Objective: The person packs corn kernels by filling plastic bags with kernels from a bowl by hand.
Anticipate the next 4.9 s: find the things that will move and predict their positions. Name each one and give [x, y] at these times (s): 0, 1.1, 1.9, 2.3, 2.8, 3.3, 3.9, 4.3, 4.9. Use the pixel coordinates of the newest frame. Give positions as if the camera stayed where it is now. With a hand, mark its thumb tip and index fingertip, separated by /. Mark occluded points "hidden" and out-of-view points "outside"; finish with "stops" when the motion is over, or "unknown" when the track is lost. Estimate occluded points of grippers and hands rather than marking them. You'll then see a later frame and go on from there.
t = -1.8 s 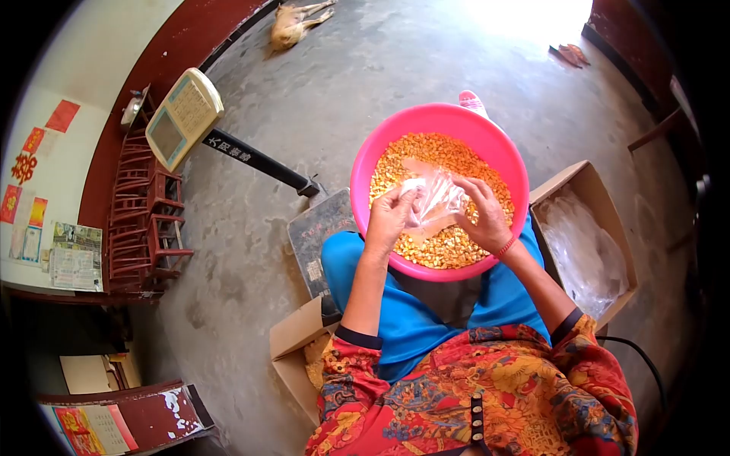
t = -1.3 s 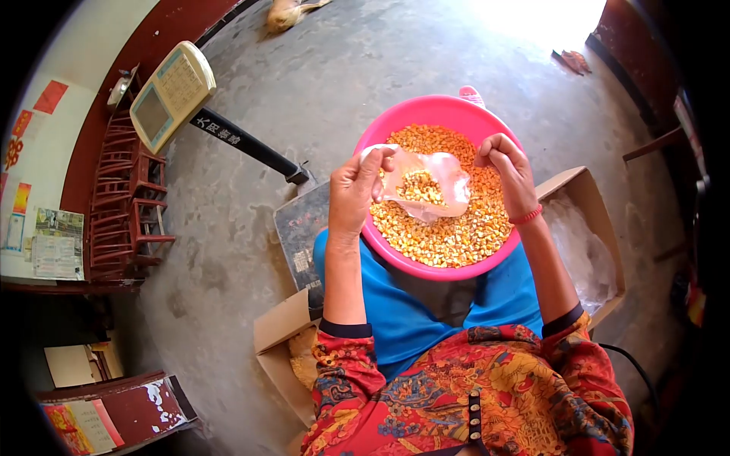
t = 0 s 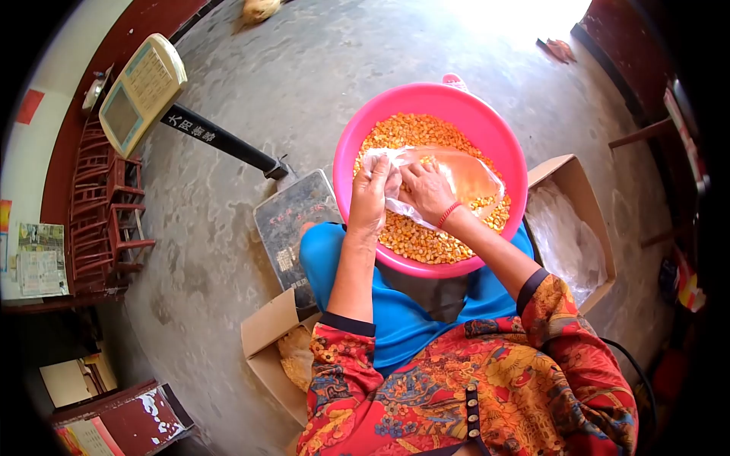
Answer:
clear plastic bag of corn kernels: [447, 182] [437, 200] [433, 199] [445, 194] [438, 204] [421, 204] [425, 202] [415, 215] [347, 221]
left hand: [384, 158]/[389, 170] [384, 158]/[392, 169] [398, 160]/[404, 168] [396, 155]/[403, 165] [410, 150]/[419, 153] [374, 147]/[383, 155] [382, 156]/[378, 150] [417, 182]/[411, 159] [279, 176]/[288, 173]
right hand: [403, 191]/[404, 174] [430, 117]/[427, 119] [444, 195]/[440, 195] [404, 207]/[407, 193] [403, 187]/[396, 195] [415, 168]/[407, 173] [461, 175]/[461, 144] [465, 168]/[454, 150] [469, 167]/[459, 159]

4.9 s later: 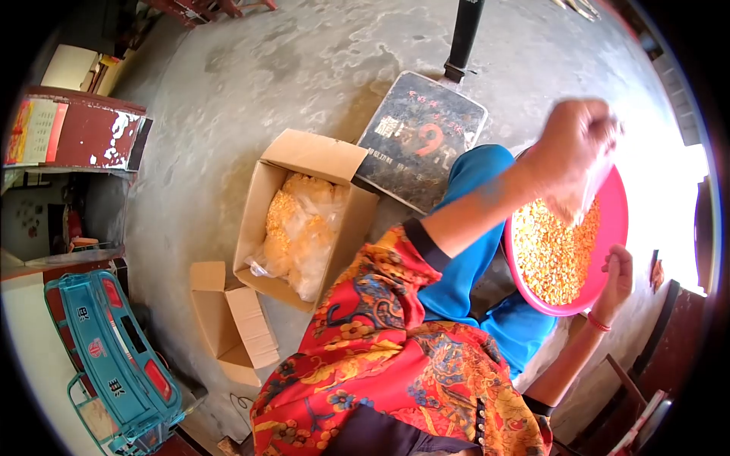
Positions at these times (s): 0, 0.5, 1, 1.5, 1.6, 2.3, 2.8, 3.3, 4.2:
clear plastic bag of corn kernels: [576, 192] [468, 92] [417, 142] stops
left hand: [613, 129]/[616, 135] [482, 47]/[487, 52] [406, 127]/[403, 120] [550, 126]/[556, 124] [564, 152]/[569, 151] [560, 175]/[563, 174] [567, 165]/[573, 159] [421, 114]/[384, 100] [406, 118]/[399, 110]
right hand: [614, 257]/[615, 246] [587, 264]/[585, 257] [570, 266]/[567, 260] [565, 268]/[562, 263] stops

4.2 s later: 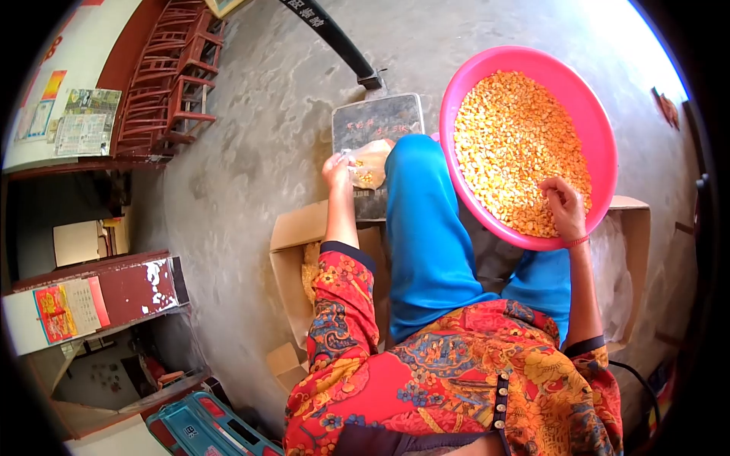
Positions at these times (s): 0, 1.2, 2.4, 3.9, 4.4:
clear plastic bag of corn kernels: [367, 165] [286, 280] hidden hidden hidden
left hand: [346, 157]/[339, 153] [265, 272]/[259, 267] [344, 258]/[342, 258] [506, 165]/[511, 165] [506, 165]/[510, 165]
right hand: [551, 190]/[544, 188] [551, 187]/[544, 183] [579, 197]/[575, 194] [604, 307]/[607, 297] [603, 310]/[606, 306]

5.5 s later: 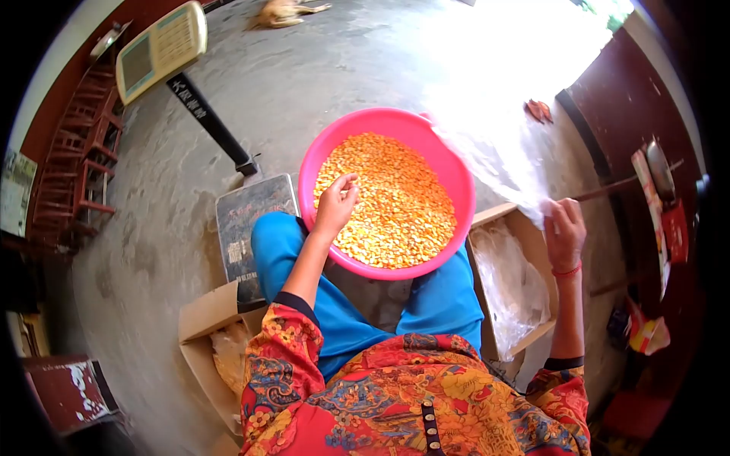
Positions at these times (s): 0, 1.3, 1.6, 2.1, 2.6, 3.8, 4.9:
thin clear plastic bag: [496, 157] [366, 209] [366, 208] [392, 197] [398, 213] [394, 203] [396, 204]
left hand: [356, 187]/[357, 176] [355, 173]/[357, 171] [345, 173]/[351, 170] [375, 196]/[373, 196] [384, 203]/[381, 171] [373, 191]/[378, 186] [362, 176]/[370, 193]
right hand: [549, 214]/[547, 206] [371, 199]/[367, 150] [420, 182]/[414, 153] [423, 182]/[417, 158] [425, 181]/[416, 176] [441, 184]/[441, 175] [453, 172]/[442, 167]

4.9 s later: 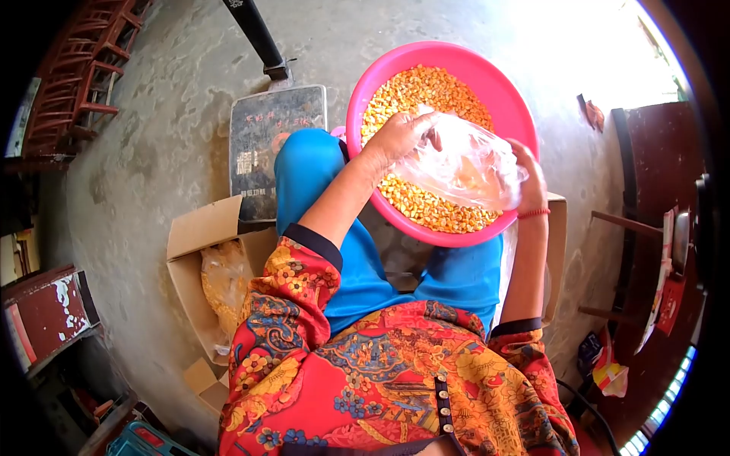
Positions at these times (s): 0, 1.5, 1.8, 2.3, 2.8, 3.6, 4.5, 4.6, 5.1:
thin clear plastic bag: [462, 162] [462, 167] [453, 161] [451, 169] [446, 180] [441, 176] [448, 175] [451, 173] [439, 166]
left hand: [439, 118]/[440, 141] [440, 119]/[445, 137] [428, 104]/[434, 122] [447, 134]/[454, 110] [425, 137]/[445, 139] [422, 146]/[436, 136] [426, 144]/[436, 134] [425, 140]/[437, 127] [422, 128]/[439, 113]
right hand: [530, 151]/[517, 139] [450, 193]/[439, 182] [447, 200]/[439, 196] [448, 187]/[443, 159] [436, 193]/[428, 180] [464, 140]/[461, 139] [483, 104]/[477, 103] [495, 99]/[486, 98] [453, 155]/[448, 149]

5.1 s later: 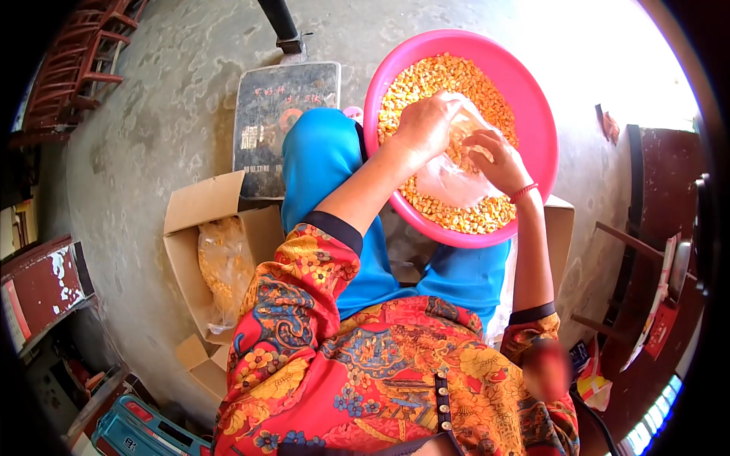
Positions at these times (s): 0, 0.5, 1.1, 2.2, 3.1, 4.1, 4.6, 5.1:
thin clear plastic bag: [459, 162] [469, 176] [463, 174] [462, 175] [459, 170] [454, 179] [458, 172] [454, 170]
left hand: [445, 120]/[464, 106] [459, 149]/[472, 141] [453, 143]/[465, 136] [447, 146]/[450, 143] [444, 140]/[448, 133] [442, 136]/[455, 129] [445, 125]/[447, 124] [447, 124]/[450, 121]
right hand: [473, 152]/[469, 145] [507, 122]/[507, 115] [506, 103]/[496, 104] [476, 95]/[484, 84] [504, 98]/[496, 108] [441, 94]/[454, 76] [486, 81]/[478, 84] [472, 138]/[470, 124]

